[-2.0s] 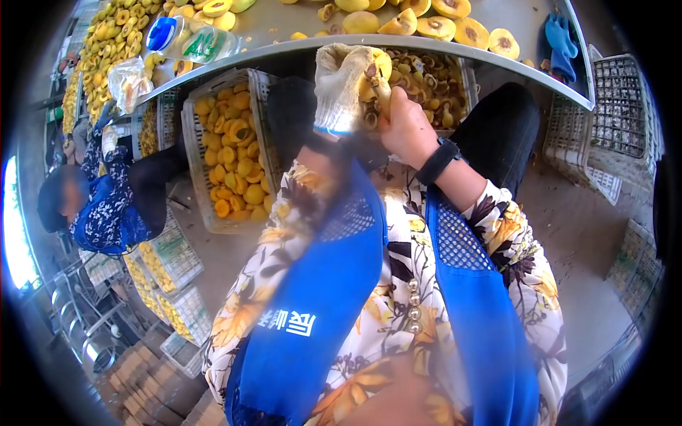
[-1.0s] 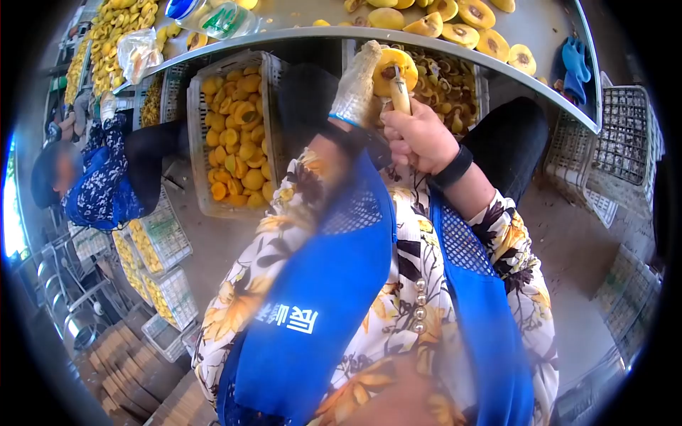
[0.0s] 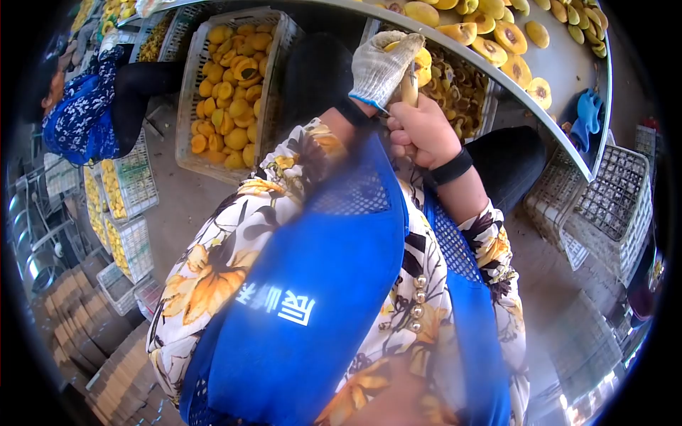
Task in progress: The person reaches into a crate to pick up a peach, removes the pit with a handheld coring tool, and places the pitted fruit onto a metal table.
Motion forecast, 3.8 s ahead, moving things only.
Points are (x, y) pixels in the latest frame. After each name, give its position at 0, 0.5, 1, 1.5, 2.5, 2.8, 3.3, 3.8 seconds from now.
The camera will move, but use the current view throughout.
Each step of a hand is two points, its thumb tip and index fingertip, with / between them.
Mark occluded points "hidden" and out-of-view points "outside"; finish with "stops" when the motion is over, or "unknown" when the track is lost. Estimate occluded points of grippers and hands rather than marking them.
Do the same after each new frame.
wooden-handled coring tool: (409, 86) (404, 86) (400, 93) (399, 90) (398, 90) (410, 89) (432, 95) (429, 94)
yellow peach half: (418, 65) (414, 63) (413, 70) (411, 70) (409, 69) (396, 59) (368, 46) (233, 84)
left hand: (416, 40)/(413, 45) (408, 63)/(405, 36) (406, 63)/(407, 48) (404, 41)/(408, 41) (397, 37)/(402, 47) (391, 42)/(395, 41) (334, 18)/(370, 31) (222, 72)/(220, 71)
right hand: (395, 110)/(391, 110) (393, 103)/(399, 101) (392, 110)/(396, 103) (382, 113)/(383, 107) (388, 112)/(384, 108) (389, 110)/(389, 102) (416, 106)/(424, 108) (414, 107)/(418, 105)

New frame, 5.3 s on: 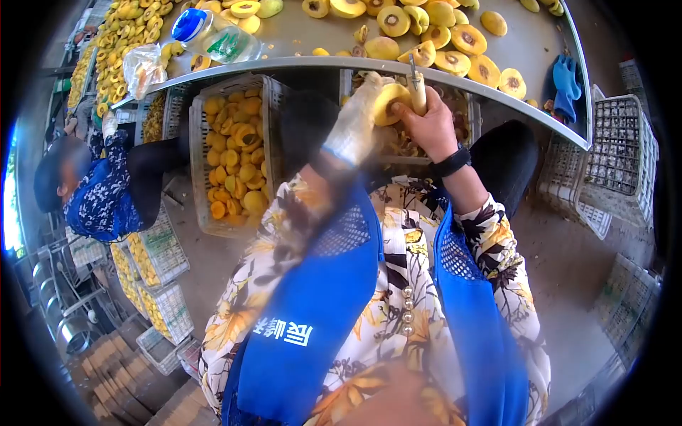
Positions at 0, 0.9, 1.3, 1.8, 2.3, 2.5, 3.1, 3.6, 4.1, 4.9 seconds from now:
wooden-handled coring tool: (417, 91) (393, 138) (384, 134) (403, 116) (413, 133) (417, 136) (404, 106) (432, 108) (417, 113) (400, 124)
yellow peach half: (390, 103) (387, 111) (387, 109) (310, 90) hidden hidden hidden hidden hidden hidden
yellow peach half: (382, 48) (382, 48) (382, 48) (382, 48) (382, 48) (380, 52) (373, 68) (405, 117) (393, 91) (391, 96)
left hand: (376, 76)/(398, 82) (388, 92)/(393, 93) (377, 81)/(380, 86) (282, 72)/(317, 77) (383, 48)/(379, 33) (396, 48)/(395, 42) (339, 42)/(377, 49) (398, 69)/(422, 90) (370, 78)/(383, 74) (371, 66)/(394, 77)
right hand: (399, 104)/(410, 90) (386, 153)/(396, 143) (375, 155)/(377, 151) (393, 139)/(388, 138) (404, 149)/(416, 141) (409, 150)/(418, 142) (395, 123)/(410, 116) (416, 123)/(428, 91) (405, 126)/(423, 124) (390, 141)/(402, 135)

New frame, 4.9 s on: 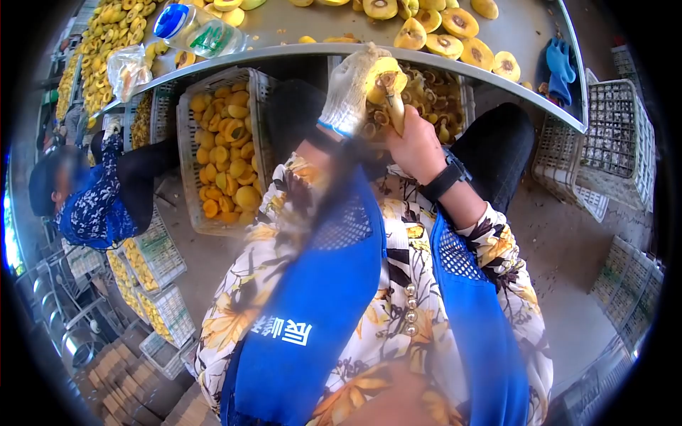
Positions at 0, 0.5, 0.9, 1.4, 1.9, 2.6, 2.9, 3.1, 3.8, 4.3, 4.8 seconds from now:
wooden-handled coring tool: (395, 109) (385, 113) (386, 105) (419, 102) (470, 72) (405, 86) (405, 91) (407, 90) (395, 99) (393, 118) (378, 119)
yellow peach half: (385, 80) (387, 83) (355, 75) hidden hidden hidden hidden hidden hidden hidden hidden
yellow peach half: (410, 35) (410, 35) (410, 35) (410, 35) (427, 38) (382, 69) (392, 70) (399, 69) (375, 78) (396, 94) (385, 96)
left hand: (364, 49)/(388, 60) (373, 57)/(381, 61) (324, 46)/(356, 55) (344, 41)/(317, 31) (420, 48)/(423, 29) (355, 40)/(380, 45) (361, 44)/(383, 48) (405, 67)/(389, 49) (369, 51)/(385, 55) (396, 70)/(392, 73) (376, 72)/(379, 75)
right hand: (386, 127)/(398, 120) (375, 136)/(376, 133) (378, 132)/(373, 130) (409, 116)/(414, 117) (451, 87)/(440, 93) (395, 103)/(410, 94) (400, 110)/(415, 106) (400, 111)/(415, 108) (379, 122)/(381, 123) (380, 138)/(382, 142) (368, 139)/(368, 138)

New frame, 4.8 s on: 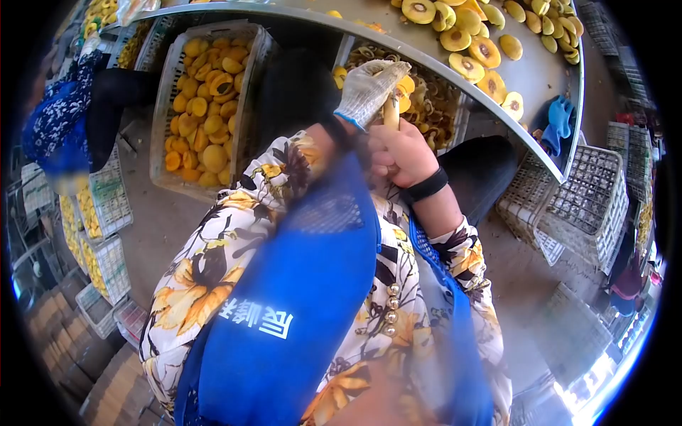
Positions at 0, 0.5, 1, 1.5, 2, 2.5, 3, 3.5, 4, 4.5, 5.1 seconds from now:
wooden-handled coring tool: (391, 112) (379, 112) (382, 110) (402, 111) (410, 116) (481, 79) (424, 92) (404, 100) (388, 104) (406, 96) (425, 118)
yellow peach half: (403, 93) (394, 92) (396, 87) (238, 70) hidden hidden hidden hidden hidden hidden hidden
yellow peach half: (418, 10) (418, 10) (418, 10) (418, 10) (425, 9) (437, 63) (399, 62) (405, 73) (393, 78) (369, 60) hidden
left hand: (403, 68)/(403, 72) (390, 61)/(398, 77) (396, 60)/(397, 68) (206, 53)/(227, 53) (441, 22)/outside (435, 71)/(464, 69) (412, 42)/(413, 37) (415, 44)/(422, 52) (402, 46)/(406, 57) (369, 32)/(391, 49) (481, 80)/(467, 60)
right hand: (375, 128)/(375, 127) (360, 133)/(364, 130) (370, 132)/(366, 126) (388, 125)/(389, 126) (399, 130)/(405, 127) (471, 83)/(461, 74) (411, 104)/(426, 98) (392, 117)/(405, 118) (376, 124)/(377, 116) (385, 125)/(382, 118) (409, 126)/(411, 126)

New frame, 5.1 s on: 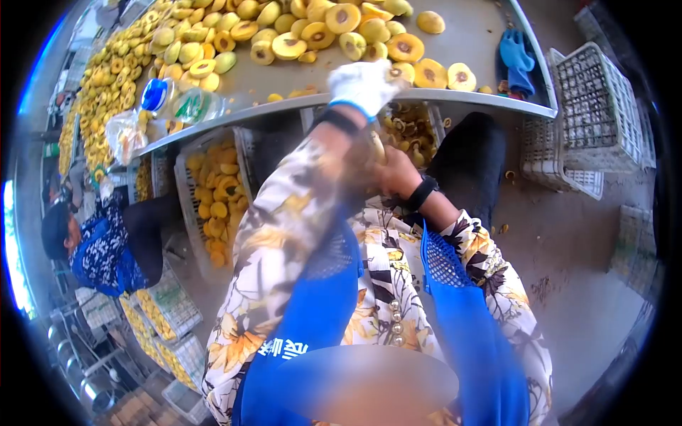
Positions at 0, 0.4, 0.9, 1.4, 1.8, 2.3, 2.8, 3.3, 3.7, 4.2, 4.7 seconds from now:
wooden-handled coring tool: (377, 147) (431, 108) (382, 109) (371, 125) (361, 143) (351, 143) (351, 149) (359, 102) (341, 117) (356, 132) (384, 136)
yellow peach half: (400, 75) (388, 71) (355, 109) (361, 102) (361, 114) (355, 114) (342, 106) (338, 118) (335, 134) hidden hidden
left hand: (400, 83)/(383, 71) (397, 89)/(388, 65) (317, 90)/(344, 88) (336, 92)/(348, 84) (351, 91)/(357, 89) (336, 90)/(351, 96) (319, 84)/(339, 96) (312, 101)/(323, 95) (316, 118)/(330, 114) (207, 184)/(198, 179) (371, 49)/(362, 33)
right hand: (365, 163)/(371, 160) (413, 113)/(416, 110) (368, 122)/(384, 108) (367, 147)/(380, 139) (357, 160)/(368, 151) (345, 167)/(344, 155) (345, 161)/(346, 154) (340, 118)/(352, 104) (339, 135)/(354, 130) (368, 158)/(373, 155) (388, 149)/(392, 142)

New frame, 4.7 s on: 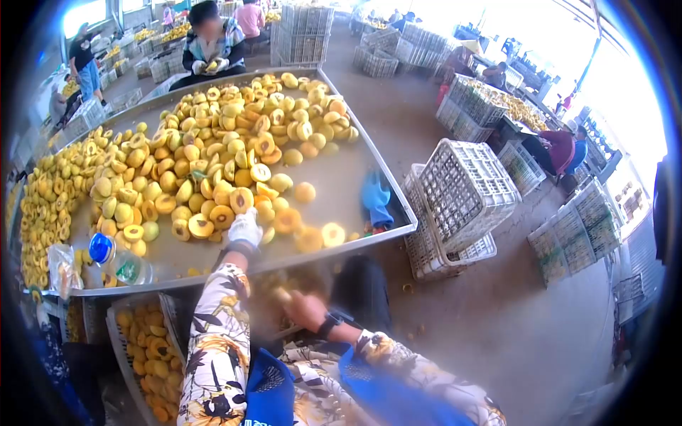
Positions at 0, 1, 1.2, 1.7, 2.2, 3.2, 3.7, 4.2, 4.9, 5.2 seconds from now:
wooden-handled coring tool: (282, 295) (267, 284) (270, 284) (281, 277) (266, 286) (259, 312) (272, 308) (279, 304) (274, 257) (274, 284)
yellow peach half: hidden (259, 290) (262, 289) (244, 280) (255, 281) (257, 294) hidden hidden hidden hidden
yellow peach half: (308, 239) (308, 239) (308, 239) (308, 239) (308, 239) (308, 239) (308, 239) (290, 254) (263, 278) (255, 278)
left hand: (262, 228)/(254, 215) (247, 279)/(258, 276) (252, 279)/(257, 275) (228, 275)/(232, 269) (240, 275)/(246, 267) (244, 278)/(253, 278) (160, 303)/(153, 305) (284, 244)/(276, 233) (250, 265)/(262, 262) (230, 262)/(248, 266)
right hand: (287, 304)/(289, 299) (260, 292)/(264, 279) (264, 291)/(266, 279) (275, 291)/(284, 280) (269, 305)/(278, 299) (258, 332)/(256, 330) (273, 328)/(275, 327) (279, 321)/(281, 320) (269, 273)/(277, 263) (273, 296)/(280, 289)

